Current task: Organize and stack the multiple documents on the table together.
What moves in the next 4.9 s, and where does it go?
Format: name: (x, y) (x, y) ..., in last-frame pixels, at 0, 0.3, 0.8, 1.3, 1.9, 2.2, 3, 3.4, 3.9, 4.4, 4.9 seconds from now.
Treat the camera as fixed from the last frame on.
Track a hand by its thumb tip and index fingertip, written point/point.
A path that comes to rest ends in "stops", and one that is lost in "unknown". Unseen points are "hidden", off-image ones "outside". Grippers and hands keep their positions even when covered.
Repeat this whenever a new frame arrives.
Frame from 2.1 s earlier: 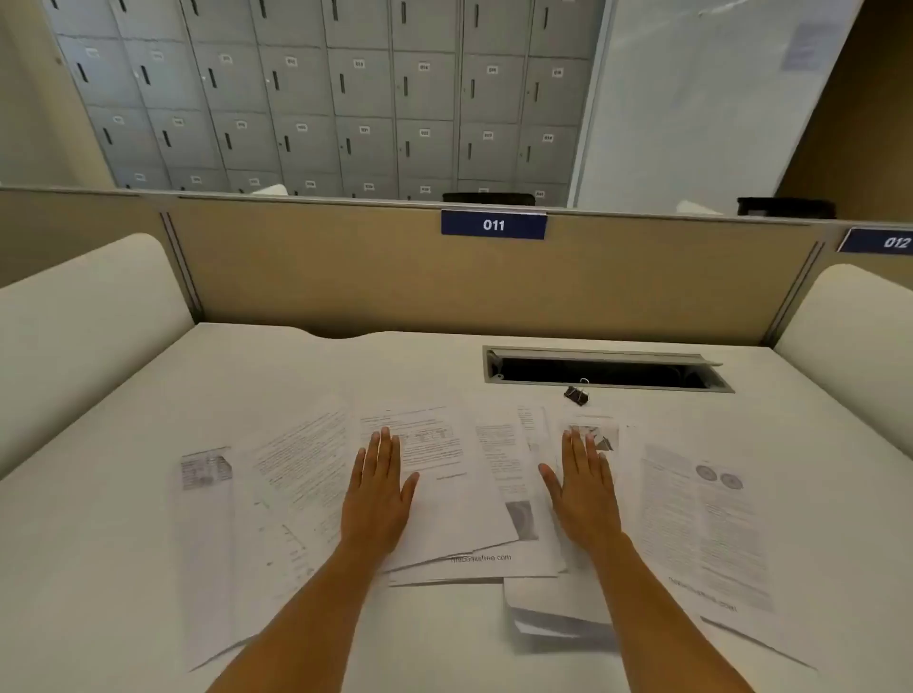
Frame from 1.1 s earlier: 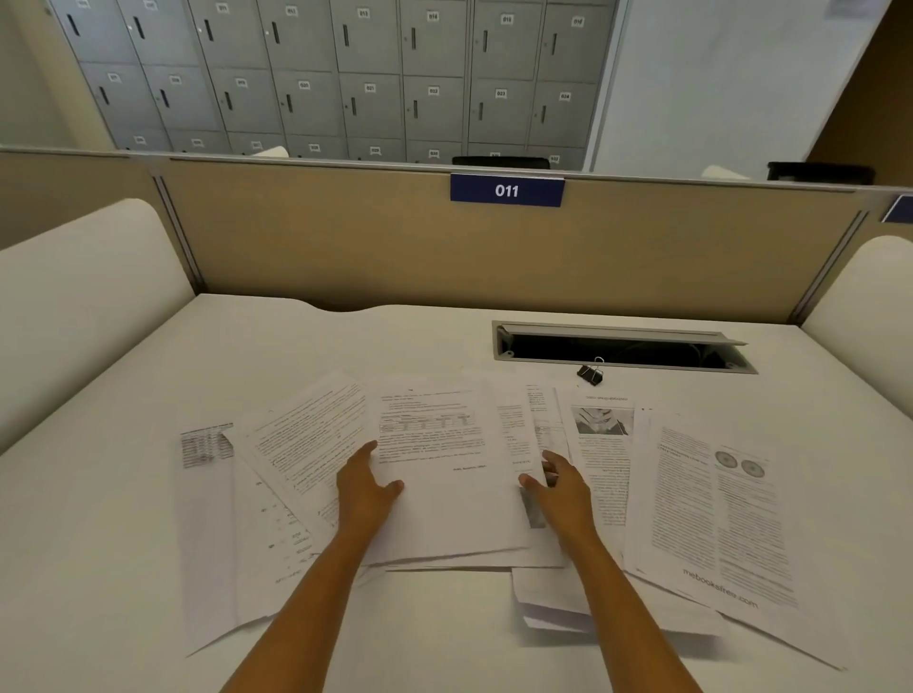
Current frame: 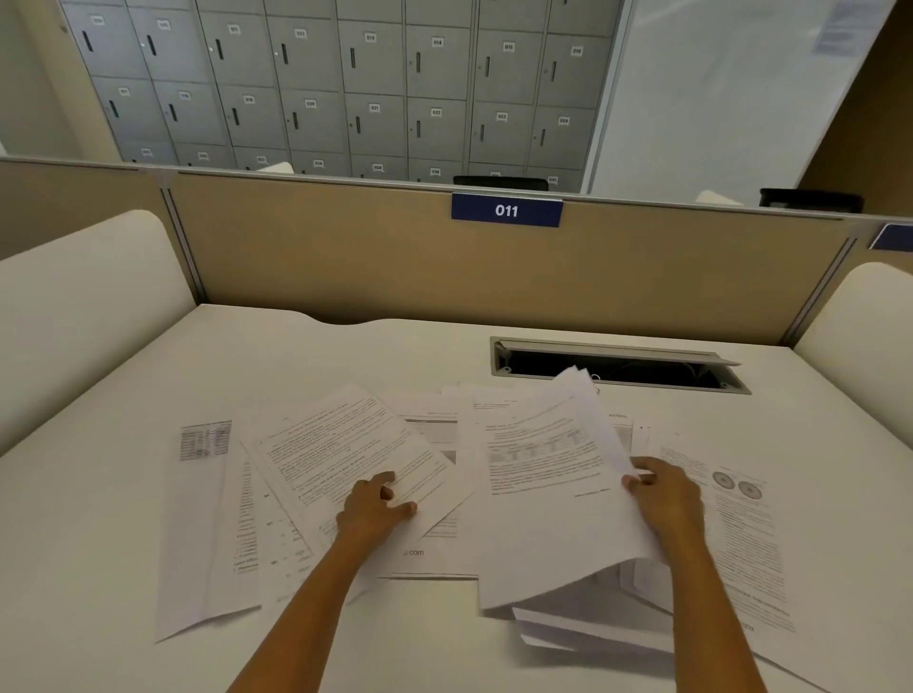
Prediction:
stack of printed documents: (553, 489) (560, 408) (495, 395) (497, 408) (531, 470) (528, 474) (552, 456) (549, 464) (524, 484) (520, 524) (510, 499)
printed text-only sheets: (349, 464) (335, 463) (335, 463) (335, 463) (355, 471) (366, 476) (393, 486) (369, 489) (331, 410) (437, 356) hidden
left hand: (418, 504)/(394, 479) (411, 443)/(418, 457) (445, 413)/(432, 389) (450, 427)/(443, 412) (345, 488)/(294, 479) (352, 487)/(295, 461) (321, 462)/(321, 466) (299, 493)/(282, 487) (256, 385)/(248, 365) (343, 348)/(329, 322) (436, 473)/(431, 453)
right hand: (628, 478)/(634, 461) (648, 425)/(652, 408) (545, 435)/(560, 413) (522, 462)/(534, 444) (569, 491)/(599, 461) (564, 498)/(593, 469) (581, 492)/(604, 472) (583, 493)/(604, 475) (564, 503)/(581, 477) (555, 507)/(567, 484) (563, 491)/(558, 493)

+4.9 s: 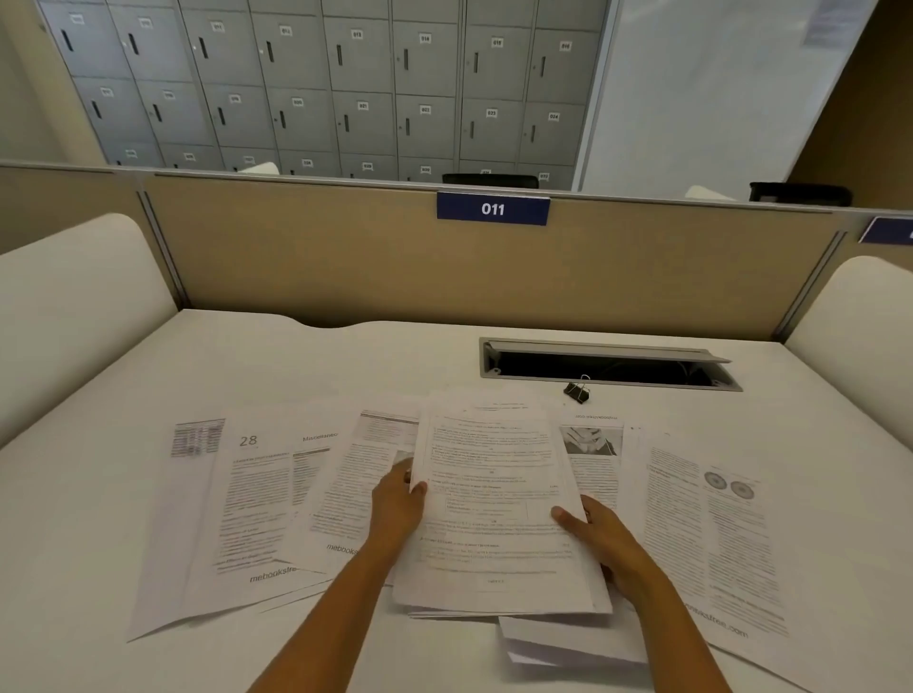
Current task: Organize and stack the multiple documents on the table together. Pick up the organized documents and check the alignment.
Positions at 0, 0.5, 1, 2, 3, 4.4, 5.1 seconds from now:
stack of printed documents: (496, 507) (496, 507) (499, 506) (497, 505) (476, 508) (474, 421) (468, 432)
printed sheets with eye photo: (349, 489) (370, 496) (310, 482) (281, 431) hidden hidden hidden
left hand: (421, 481)/(417, 460) (366, 493)/(312, 467) (248, 479)/(235, 483) (216, 436)/(184, 424) (408, 486)/(362, 456) (425, 432)/(399, 396) (421, 427)/(415, 395)
right hand: (551, 497)/(546, 498) (550, 513)/(550, 498) (552, 514)/(551, 498) (551, 514)/(550, 496) (548, 490)/(568, 474) (520, 441)/(538, 408) (518, 426)/(539, 389)

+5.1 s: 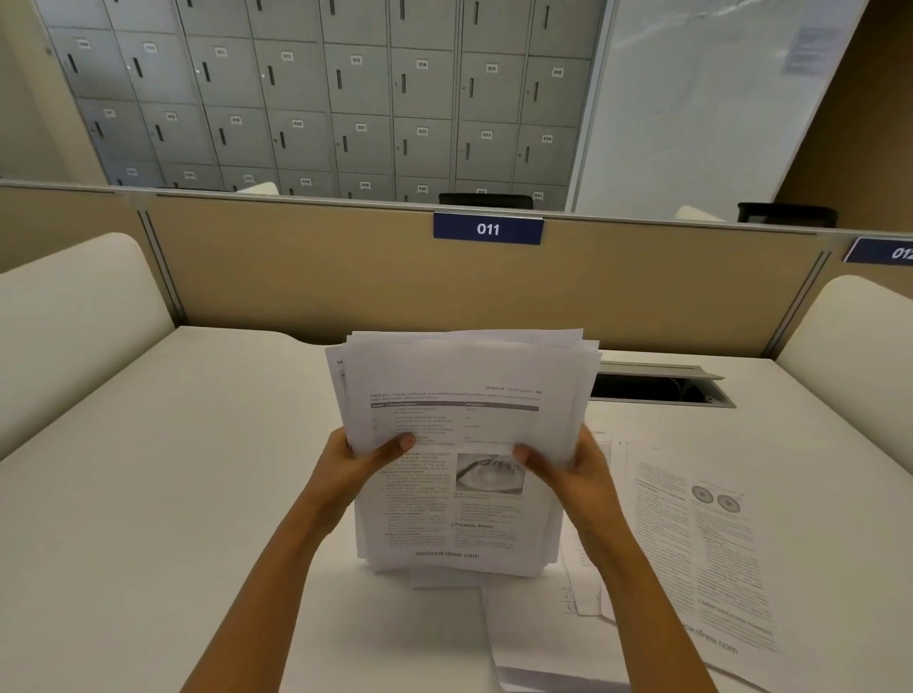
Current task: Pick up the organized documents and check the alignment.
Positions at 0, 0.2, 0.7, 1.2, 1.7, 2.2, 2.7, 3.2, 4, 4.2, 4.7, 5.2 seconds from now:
stack of printed documents: (464, 450) (461, 450) (462, 463) (470, 464) (471, 462) (472, 447) (438, 421) (461, 497) (464, 506) (474, 445) (476, 460) (481, 452)
left hand: (417, 446)/(412, 413) (417, 452)/(417, 416) (419, 468)/(413, 417) (423, 458)/(420, 420) (429, 490)/(427, 447) (435, 504)/(427, 473) (452, 478)/(437, 462) (349, 483)/(336, 463) (369, 507)/(363, 497) (375, 468)/(363, 444) (371, 448)/(368, 428) (373, 456)/(365, 442)
right hand: (514, 444)/(534, 407) (551, 386)/(612, 332) (377, 395)/(379, 330) (540, 371)/(549, 347) (512, 495)/(511, 459) (499, 520)/(500, 491) (504, 486)/(518, 457) (527, 518)/(546, 491) (547, 514)/(558, 493) (561, 466)/(576, 444) (557, 478)/(565, 459) (553, 486)/(561, 469)

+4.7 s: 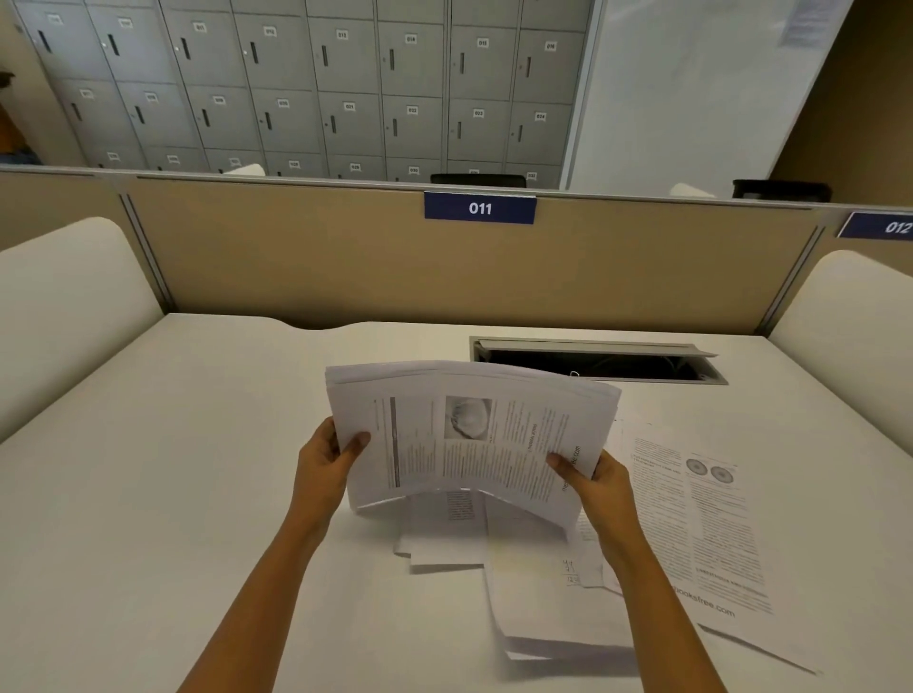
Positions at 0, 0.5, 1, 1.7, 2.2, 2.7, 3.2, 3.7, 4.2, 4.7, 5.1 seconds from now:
stack of printed documents: (471, 440) (475, 432) (456, 423) (427, 492) (427, 497) (428, 498) (428, 499) (407, 519) (438, 502) stops
printed sheets with two circular diagrams: (699, 532) (699, 532) (699, 532) (689, 525) (648, 514) (645, 514) (679, 459) (516, 427) (442, 499) hidden hidden
creased sheet with table: (549, 579) (549, 579) (549, 579) (549, 579) (549, 579) (549, 579) (549, 579) (549, 579) (549, 579) (585, 546) (617, 511)
left hand: (365, 430)/(361, 410) (367, 438)/(359, 424) (421, 456)/(413, 432) (375, 499)/(380, 478) (373, 502)/(378, 482) (374, 502)/(377, 484) (377, 503)/(377, 477) (372, 490)/(372, 474) (372, 484)/(360, 470) stops
right hand: (551, 455)/(559, 437) (547, 464)/(555, 447) (494, 473)/(512, 455) (679, 526)/(754, 529) (657, 527)/(724, 505) (663, 542)/(732, 532) (752, 453)/(774, 447) (587, 438)/(601, 427) (521, 501)/(527, 477) (611, 519)/(643, 509) (687, 457)/(686, 450)

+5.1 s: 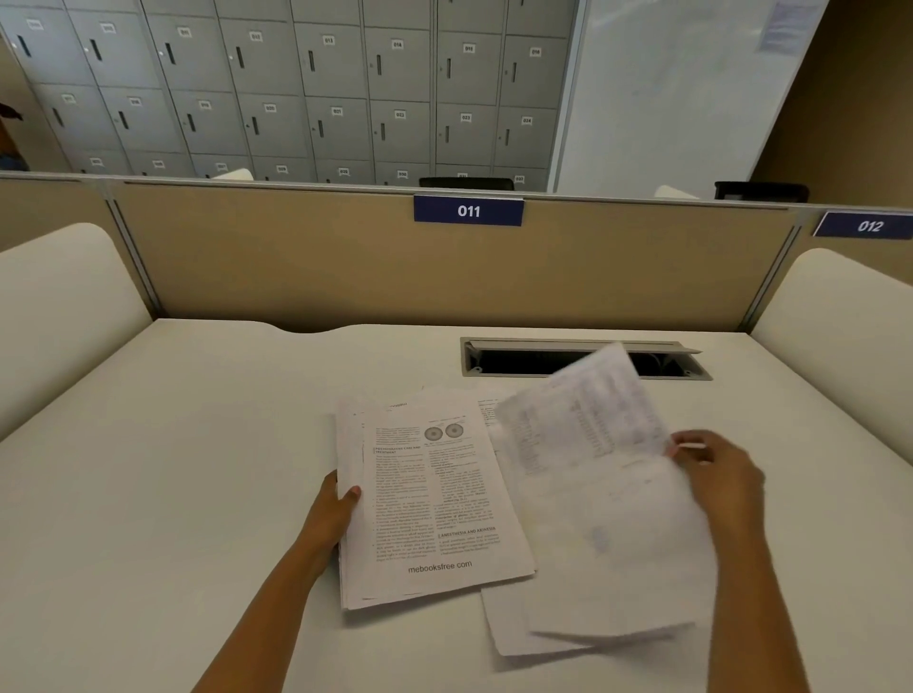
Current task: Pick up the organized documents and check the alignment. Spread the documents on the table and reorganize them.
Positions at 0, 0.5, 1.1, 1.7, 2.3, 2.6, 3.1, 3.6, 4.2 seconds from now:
stack of printed documents: (428, 500) (402, 511) (432, 502) (419, 490) (433, 478) (435, 399) (449, 431) (448, 429) (444, 438)
creased sheet with table: (602, 493) (485, 438) (435, 494) hidden hidden hidden hidden hidden hidden
left hand: (362, 484)/(352, 467) (362, 481)/(352, 467) (355, 473)/(345, 466) (355, 484)/(354, 475) (387, 462)/(372, 432) (402, 423)/(384, 393) (409, 446)/(406, 410) (409, 450)/(408, 414) (410, 455)/(410, 419)
right hand: (673, 449)/(671, 442) (559, 411)/(561, 397) (488, 481)/(495, 461) (479, 480)/(490, 470) (471, 483)/(483, 452) (477, 433)/(498, 404) (481, 477)/(487, 441) (552, 380)/(585, 348) (477, 337)/(480, 315)

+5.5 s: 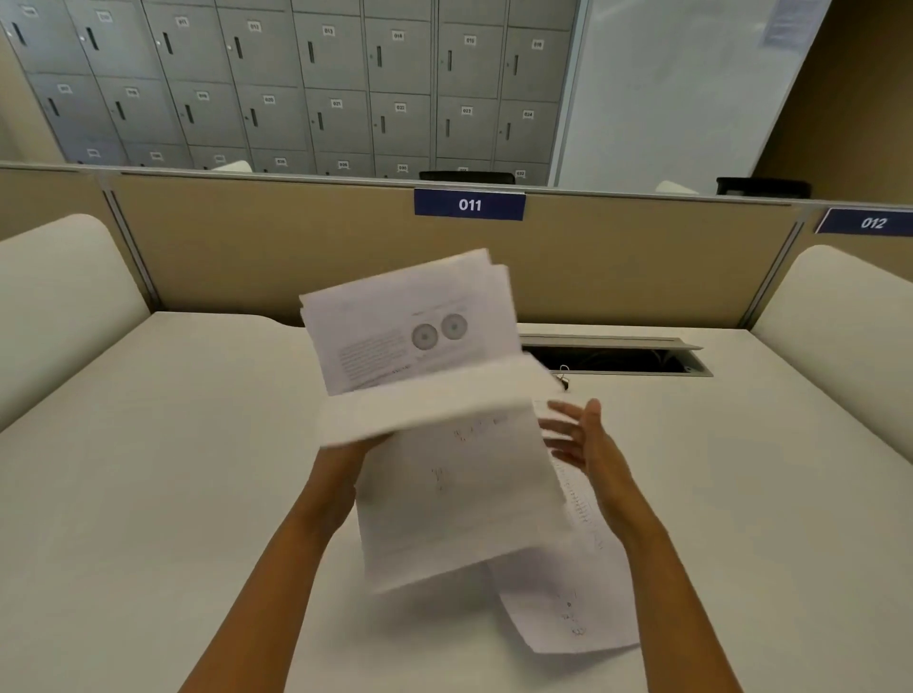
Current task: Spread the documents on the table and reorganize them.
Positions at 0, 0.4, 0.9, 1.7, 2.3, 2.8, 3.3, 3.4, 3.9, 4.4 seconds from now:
stack of printed documents: (435, 421) (412, 436) (456, 483) (459, 484) (477, 440) (476, 445) (491, 427) (506, 415) (446, 422) (450, 467)
left hand: (394, 424)/(388, 403) (386, 447)/(375, 443) (340, 484)/(310, 464) (353, 478)/(344, 472) (385, 426)/(376, 400) (382, 408)/(373, 384) (368, 407)/(361, 397) (360, 411)/(350, 395) (393, 415)/(381, 398) (403, 438)/(404, 420)
right hand: (593, 396)/(544, 400) (527, 426)/(502, 427) (519, 499)/(539, 472) (529, 508)/(550, 484) (537, 446)/(554, 431) (548, 448)/(557, 430) (561, 444)/(568, 433) (560, 452)/(564, 440) (492, 473)/(512, 453) (510, 416)/(518, 382)

